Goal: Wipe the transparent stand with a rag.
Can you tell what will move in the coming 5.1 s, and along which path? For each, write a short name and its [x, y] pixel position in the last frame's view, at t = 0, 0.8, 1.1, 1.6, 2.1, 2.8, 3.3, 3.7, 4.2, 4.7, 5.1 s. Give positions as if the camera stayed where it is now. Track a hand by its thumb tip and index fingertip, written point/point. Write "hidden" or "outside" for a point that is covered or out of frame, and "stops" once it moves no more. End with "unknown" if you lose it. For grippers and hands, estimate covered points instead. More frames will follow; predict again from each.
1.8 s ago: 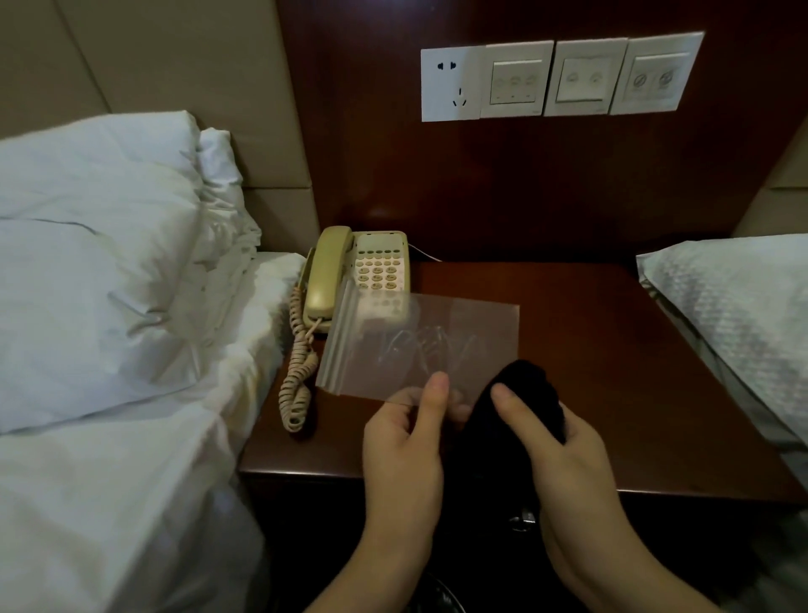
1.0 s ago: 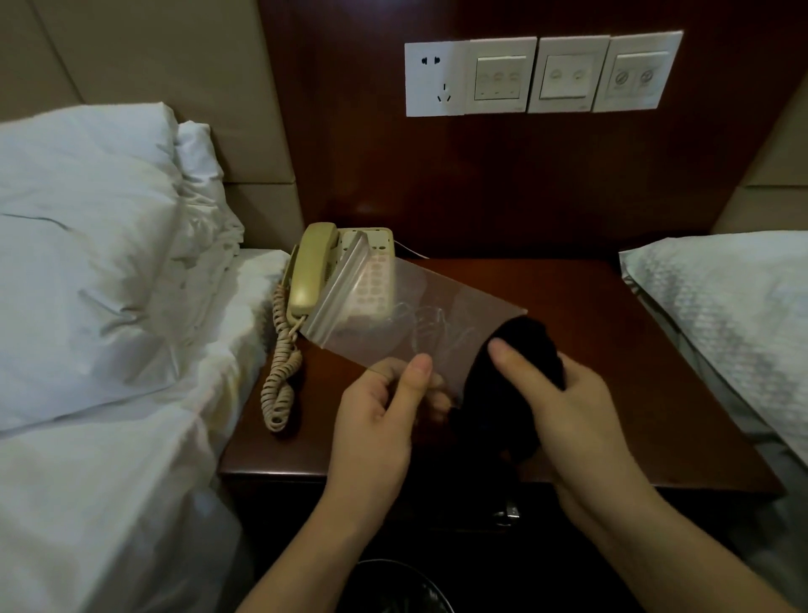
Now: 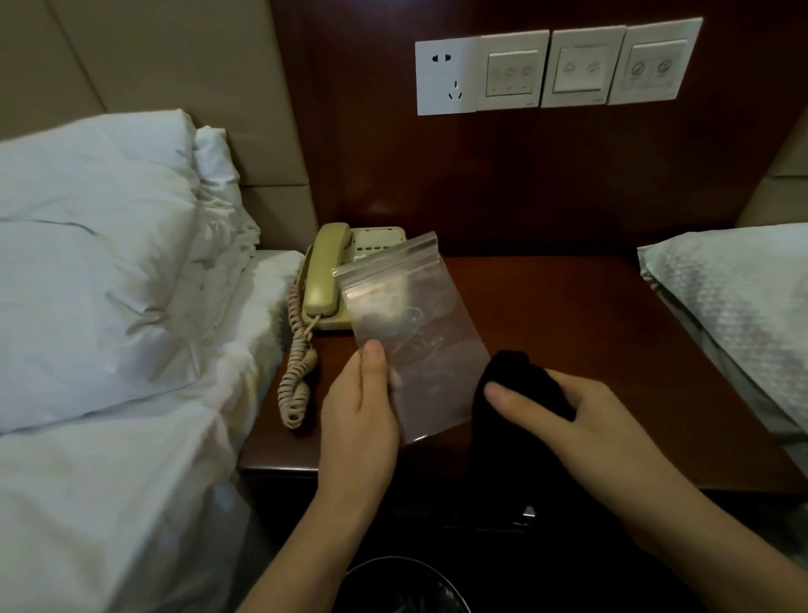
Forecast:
transparent acrylic stand: [417, 339] [439, 365] [450, 375] [454, 358] [445, 364] [450, 348] [440, 384] [442, 390] [433, 406] [458, 426] [445, 421]
black rag: [515, 423] [507, 424] [519, 380] [586, 352] [539, 383] [525, 362] [522, 396] [518, 398] [478, 366] [481, 336] [477, 382]
left hand: [373, 339]/[399, 388] [391, 354]/[405, 409] [403, 360]/[413, 421] [423, 343]/[441, 385] [426, 331]/[424, 371] [360, 315]/[441, 340] [383, 326]/[390, 431] [399, 348]/[450, 401] [390, 347]/[432, 382] [407, 358]/[454, 388] [398, 354]/[442, 388]
right hand: [489, 394]/[485, 410] [472, 397]/[471, 408] [486, 346]/[485, 345] [551, 355]/[556, 295] [507, 399]/[485, 331] [517, 334]/[496, 319] [499, 339]/[500, 367] [494, 349]/[495, 366] [464, 402]/[464, 342] [467, 344]/[463, 294] [460, 400]/[446, 348]

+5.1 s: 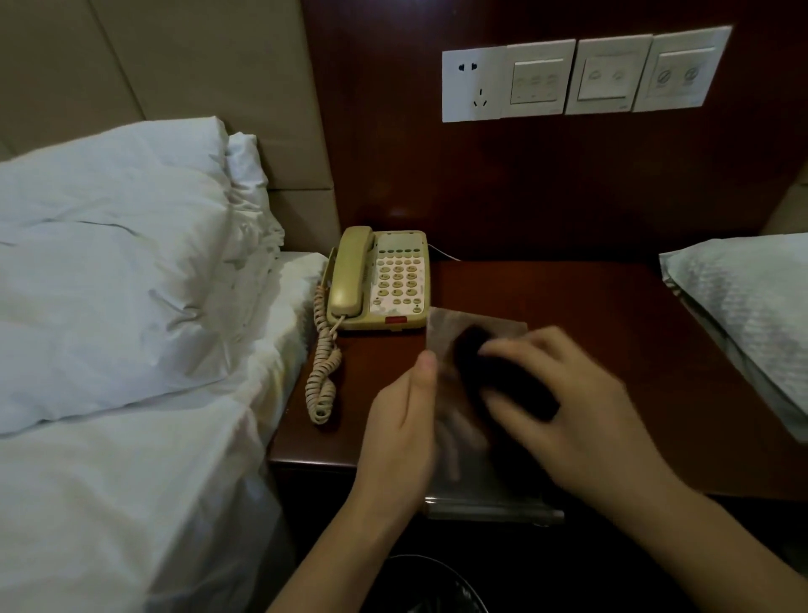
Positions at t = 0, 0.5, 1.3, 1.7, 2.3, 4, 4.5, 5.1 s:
transparent acrylic stand: [472, 420] [493, 429] [468, 394] [462, 372] [478, 326] [477, 358] [471, 359] [464, 360]
black rag: [505, 382] [508, 340] [520, 376] [532, 380] [481, 391] [598, 358] [526, 377] [551, 344]
left hand: [428, 353]/[468, 387] [454, 366]/[490, 403] [420, 338]/[464, 362] [412, 324]/[456, 338] [437, 359]/[478, 360] [421, 339]/[482, 341] unknown
right hand: [488, 400]/[475, 348] [489, 350]/[494, 298] [502, 402]/[488, 352] [508, 388]/[503, 347] [466, 422]/[441, 385] [611, 331]/[605, 298] [496, 394]/[491, 348] [518, 342]/[521, 297]

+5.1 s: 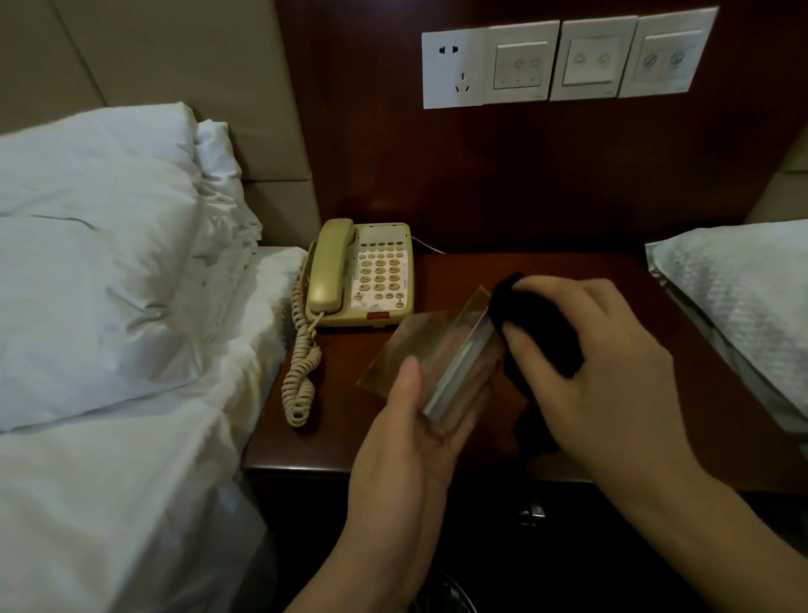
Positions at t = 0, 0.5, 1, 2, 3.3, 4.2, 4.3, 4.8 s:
transparent acrylic stand: [444, 358] [451, 384] [434, 385] [463, 354] [451, 356] [463, 355] [474, 378] [480, 360]
black rag: [537, 339] [521, 352] [488, 375] [505, 391] [498, 372] [538, 419] [577, 432] [567, 398]
left hand: [420, 357]/[473, 344] [414, 359]/[467, 363] [394, 361]/[451, 363] [433, 357]/[479, 353] [446, 323]/[463, 335] [470, 327]/[432, 279] [480, 346]/[444, 258] [474, 364]/[461, 330]
right hand: [502, 337]/[505, 289] [490, 355]/[489, 310] [458, 390]/[455, 346] [498, 355]/[487, 333] [470, 322]/[452, 308] [491, 391]/[496, 408] [512, 403]/[524, 421] [556, 341]/[539, 328]

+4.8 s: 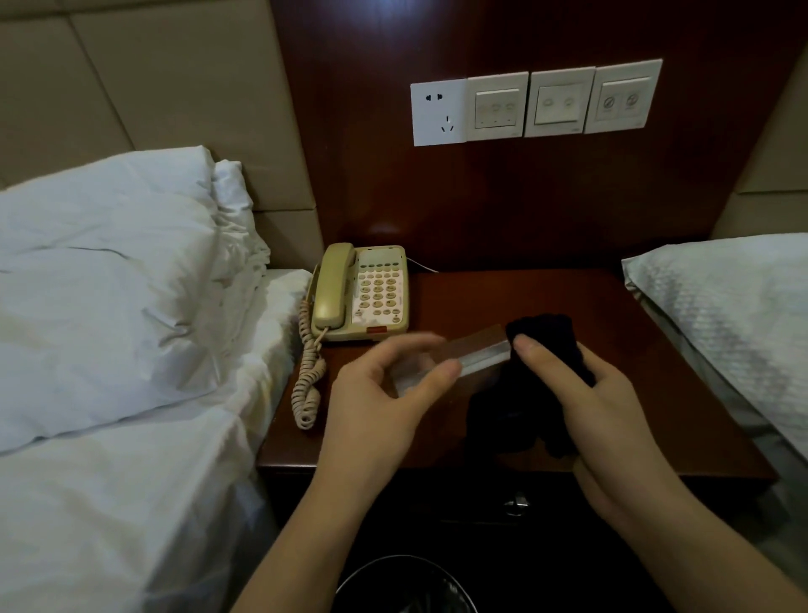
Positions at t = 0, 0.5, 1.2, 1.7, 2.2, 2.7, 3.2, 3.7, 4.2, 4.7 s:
transparent acrylic stand: [460, 361] [464, 387] [449, 355] [461, 384] [457, 360] [477, 349] [495, 346] [534, 304] [605, 227] [594, 231]
black rag: [528, 389] [513, 387] [494, 388] [499, 395] [538, 416] [571, 404] [584, 396] [590, 370] [650, 340] [653, 333]
left hand: [454, 364]/[443, 337] [463, 348]/[464, 377] [450, 352]/[458, 382] [449, 346]/[463, 367] [463, 342]/[451, 330] [454, 327]/[430, 308] [448, 350]/[472, 361] [517, 319]/[524, 330] [585, 247]/[589, 247] [572, 249]/[576, 246]
right hand: [516, 343]/[506, 334] [500, 337]/[477, 336] [473, 344]/[453, 343] [472, 356]/[455, 358] [506, 373]/[511, 399] [526, 408]/[524, 398] [576, 349]/[566, 336] [587, 311]/[580, 317] [655, 281]/[657, 296] [649, 287]/[650, 299]

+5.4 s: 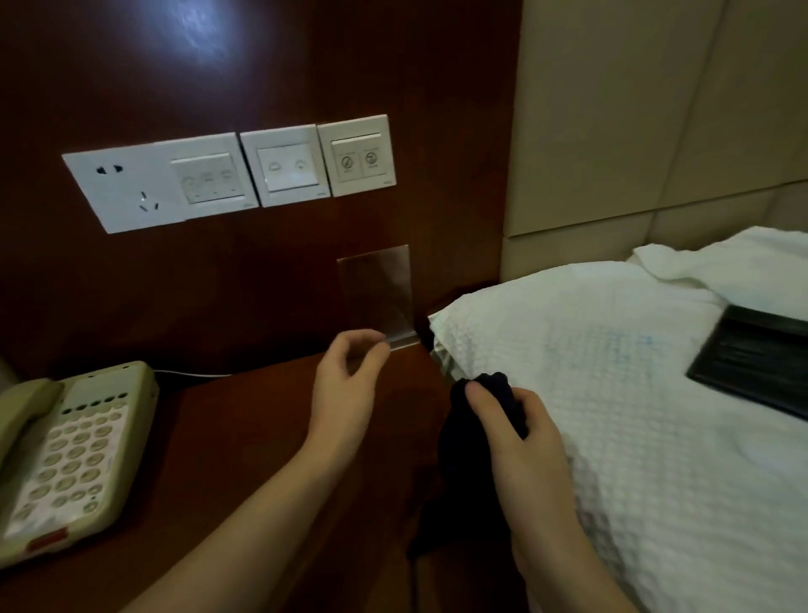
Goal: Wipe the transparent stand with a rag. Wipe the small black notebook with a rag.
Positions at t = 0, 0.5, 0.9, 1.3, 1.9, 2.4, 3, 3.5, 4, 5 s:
black rag: [470, 461] outside outside outside outside outside outside outside outside outside
small black notebook: [755, 360] [755, 360] [771, 363] [749, 355] [363, 426] outside outside outside outside outside
left hand: [384, 340]/[385, 332] [696, 355]/[695, 364] [751, 385]/[708, 380] [745, 379]/[730, 382] [346, 578]/[328, 524] outside outside outside outside outside
right hand: [466, 383]/[470, 394] outside outside outside [451, 539]/[450, 579] outside outside outside outside outside

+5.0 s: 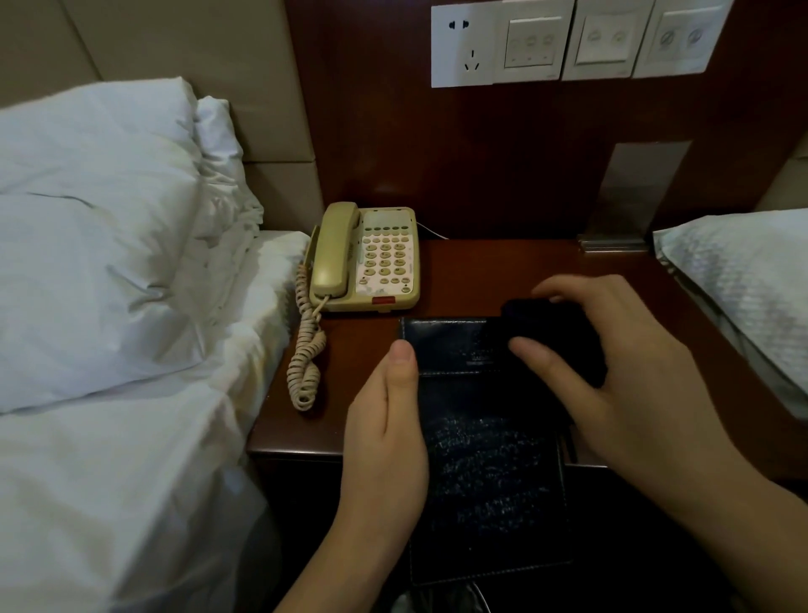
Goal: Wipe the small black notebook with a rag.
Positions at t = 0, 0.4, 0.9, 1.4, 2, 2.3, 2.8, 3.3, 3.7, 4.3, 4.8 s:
black rag: [555, 348] [551, 353] [559, 354] [493, 381] [487, 367] [525, 361] [540, 375] [555, 368] [552, 391] [524, 365] [464, 428]
small black notebook: [482, 449] [483, 454] [489, 457] [492, 477] [487, 485] [488, 452] [482, 447] [480, 443] [473, 431] [493, 377] [460, 362]
left hand: [403, 345]/[454, 356] [405, 351]/[455, 377] [416, 354]/[457, 396] [426, 350]/[480, 377] [425, 357]/[467, 394] [427, 347]/[458, 374] [414, 341]/[446, 361] [412, 338]/[445, 348] [407, 327]/[451, 342] [443, 360]/[496, 381] [388, 357]/[445, 381]
right hand: [524, 344]/[528, 302] [502, 342]/[523, 338] [511, 341]/[530, 342] [457, 375]/[452, 345] [448, 361]/[442, 329] [489, 352]/[484, 325] [505, 371]/[495, 345] [518, 362]/[514, 335] [506, 380]/[509, 363] [490, 342]/[491, 311] [427, 434]/[419, 390]

